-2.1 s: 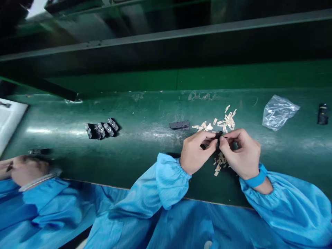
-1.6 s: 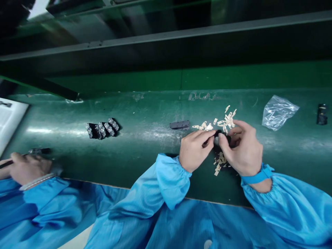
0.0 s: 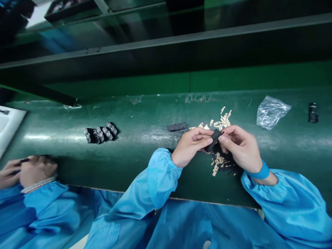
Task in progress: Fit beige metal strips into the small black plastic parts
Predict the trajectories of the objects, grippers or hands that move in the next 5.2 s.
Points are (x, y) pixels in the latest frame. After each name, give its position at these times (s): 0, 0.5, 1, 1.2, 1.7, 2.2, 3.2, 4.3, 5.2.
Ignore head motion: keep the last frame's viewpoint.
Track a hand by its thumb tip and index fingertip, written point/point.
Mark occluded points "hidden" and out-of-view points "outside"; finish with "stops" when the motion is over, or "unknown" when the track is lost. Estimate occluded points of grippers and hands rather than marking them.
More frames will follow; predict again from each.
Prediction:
small black plastic part: (214, 140) (212, 140) (212, 138) (215, 140) (282, 70) stops
small black plastic part: (177, 127) (177, 127) (177, 127) (177, 127) (174, 126) (195, 128) (203, 135) (194, 130) (203, 137)
left hand: (215, 140)/(213, 135) (214, 140)/(213, 135) (214, 138)/(214, 133) (209, 133)/(211, 130) (177, 128)/(176, 124) (197, 130)/(195, 130) (210, 137)/(206, 141) (200, 129)/(195, 136) (207, 139)/(208, 137)
right hand: (218, 137)/(223, 137) (216, 141)/(220, 138) (212, 142)/(218, 139) (216, 135)/(222, 138) (225, 128)/(223, 126) (215, 154)/(219, 155) (213, 139)/(216, 142) (217, 135)/(218, 137) (214, 138)/(213, 140)

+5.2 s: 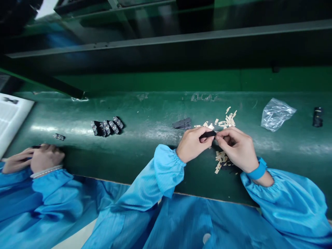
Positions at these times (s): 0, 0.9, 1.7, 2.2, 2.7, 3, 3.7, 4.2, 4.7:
small black plastic part: (207, 135) (209, 133) (214, 132) (217, 130) (217, 131) (217, 132) (217, 132) (217, 132) (216, 130)
left hand: (211, 138)/(212, 136) (213, 136)/(207, 131) (208, 135)/(211, 131) (212, 135)/(216, 131) (213, 136)/(218, 131) (214, 136)/(218, 131) (212, 137)/(218, 132) (213, 137)/(218, 132) (213, 136)/(217, 129)
right hand: (218, 137)/(217, 139) (222, 134)/(222, 140) (219, 135)/(222, 136) (219, 135)/(222, 134) (220, 135)/(223, 135) (219, 135)/(223, 135) (219, 135)/(223, 136) (220, 135)/(223, 136) (226, 133)/(233, 123)

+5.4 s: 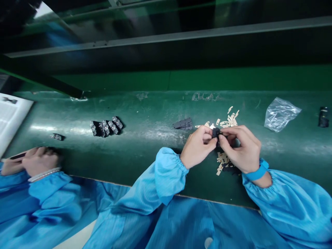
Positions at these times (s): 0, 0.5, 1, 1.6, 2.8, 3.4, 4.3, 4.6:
small black plastic part: (216, 133) (219, 135) (220, 136) (216, 139) (223, 140) (226, 142) (223, 142) (254, 74)
left hand: (216, 140)/(212, 137) (220, 143)/(213, 141) (219, 142)/(213, 140) (216, 142)/(217, 138) (225, 143)/(214, 141) (224, 144)/(221, 146) (216, 133)/(211, 134) (183, 125)/(183, 114)
right hand: (222, 137)/(221, 133) (224, 137)/(227, 141) (224, 138)/(227, 141) (225, 137)/(227, 140) (223, 136)/(227, 139) (226, 138)/(227, 138) (222, 132)/(228, 137) (236, 112)/(237, 108)

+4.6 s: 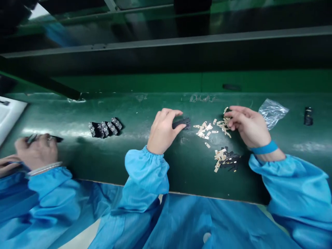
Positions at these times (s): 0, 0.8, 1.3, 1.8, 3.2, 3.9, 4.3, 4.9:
small black plastic part: (182, 122) (178, 122) (199, 124) (213, 135) (204, 130) (204, 129) (208, 133) (206, 130)
beige metal strip: hidden hidden (225, 145) (220, 137) (213, 133) (214, 131) (214, 135) hidden
left hand: (182, 125)/(181, 114) (177, 125)/(175, 124) (201, 128)/(205, 129) (222, 140)/(217, 141) (208, 133)/(202, 138) (210, 133)/(206, 134) (210, 137)/(210, 134) (208, 132)/(205, 129)
right hand: (231, 111)/(232, 108) (223, 150)/(227, 154) (226, 145)/(228, 148) (223, 138)/(225, 138) (215, 136)/(216, 138) (218, 134)/(219, 133) (215, 136)/(214, 137) (231, 125)/(226, 124)

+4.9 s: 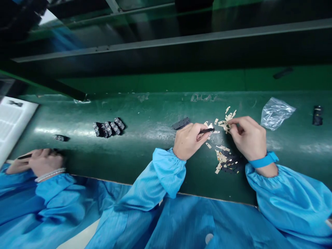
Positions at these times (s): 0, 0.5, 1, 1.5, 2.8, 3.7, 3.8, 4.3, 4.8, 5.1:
small black plastic part: (206, 131) (211, 135) (213, 131) (214, 131) (214, 131) (214, 131) (214, 129) (212, 131) (215, 134) (216, 135)
left hand: (209, 133)/(206, 130) (213, 139)/(208, 132) (206, 133)/(208, 135) (213, 135)/(215, 131) (212, 136)/(215, 132) (213, 135)/(215, 131) (212, 133)/(216, 129) (214, 139)/(212, 134) (221, 144)/(213, 140) (222, 144)/(212, 140)
right hand: (233, 125)/(228, 124) (219, 135)/(219, 144) (218, 135)/(222, 135) (218, 134)/(222, 136) (218, 135)/(222, 135) (224, 132)/(231, 124) (231, 131)/(235, 123) (221, 135)/(219, 131) (221, 137)/(223, 140) (221, 138)/(224, 140)

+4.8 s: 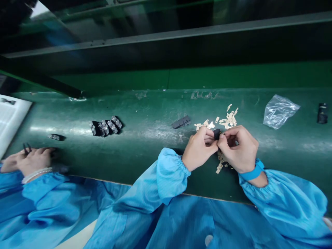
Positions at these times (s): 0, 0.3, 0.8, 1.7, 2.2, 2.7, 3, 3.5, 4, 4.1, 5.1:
small black plastic part: (217, 134) (218, 135) (216, 135) (220, 134) (220, 136) (222, 140) (222, 138) (220, 136) (236, 78) stops
small black plastic part: (181, 122) (181, 122) (181, 122) (181, 122) (181, 122) (181, 122) (181, 122) (181, 122) (181, 122) (181, 120) (174, 116)
left hand: (222, 143)/(214, 139) (224, 144)/(213, 140) (217, 139)/(215, 136) (221, 139)/(217, 134) (222, 139)/(217, 136) (221, 142)/(217, 136) (221, 140)/(216, 134) (221, 138)/(217, 132) (183, 122)/(182, 115) (181, 124)/(180, 117) (180, 120)/(179, 122)
right hand: (223, 136)/(225, 139) (223, 137)/(226, 139) (223, 136)/(226, 139) (224, 133)/(226, 136) (222, 132)/(226, 135) (226, 136)/(226, 136) (224, 138)/(227, 134) (222, 138)/(224, 134) (236, 105)/(237, 104) (229, 125)/(230, 123) (227, 147)/(231, 150)

